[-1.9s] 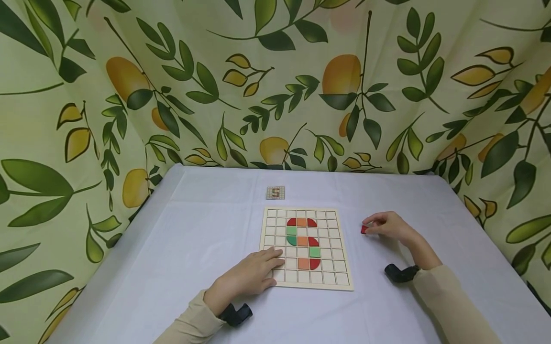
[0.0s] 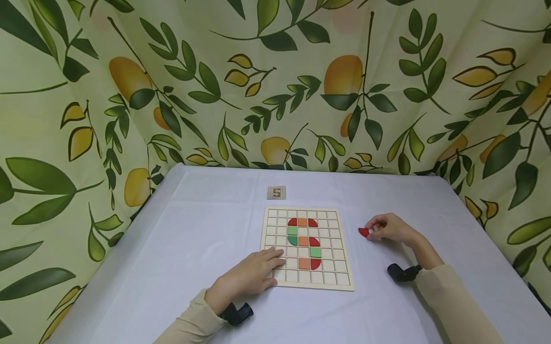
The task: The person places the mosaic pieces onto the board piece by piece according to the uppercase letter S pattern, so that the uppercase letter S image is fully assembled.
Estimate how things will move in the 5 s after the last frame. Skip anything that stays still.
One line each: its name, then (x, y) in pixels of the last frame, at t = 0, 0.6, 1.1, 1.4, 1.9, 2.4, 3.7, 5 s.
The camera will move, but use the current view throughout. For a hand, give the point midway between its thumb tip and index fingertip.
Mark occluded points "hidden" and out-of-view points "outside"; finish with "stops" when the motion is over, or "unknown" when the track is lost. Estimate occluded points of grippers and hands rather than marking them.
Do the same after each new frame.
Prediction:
red quarter-circle mosaic piece: (363, 232) (359, 233) (355, 235) (351, 237) (345, 239) (339, 242) (325, 247) (308, 255)
right hand: (372, 237) (368, 238) (362, 241) (358, 243) (352, 245) (346, 248) (330, 253) (315, 261)

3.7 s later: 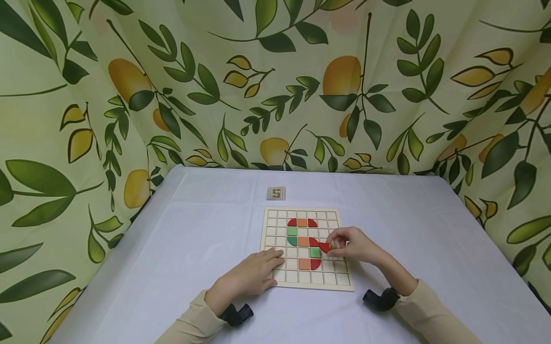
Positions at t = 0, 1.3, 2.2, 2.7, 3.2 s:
red quarter-circle mosaic piece: (325, 247) (308, 256) (299, 260) (295, 262) (292, 262)
right hand: (330, 253) (315, 261) (305, 266) (301, 268) (298, 268)

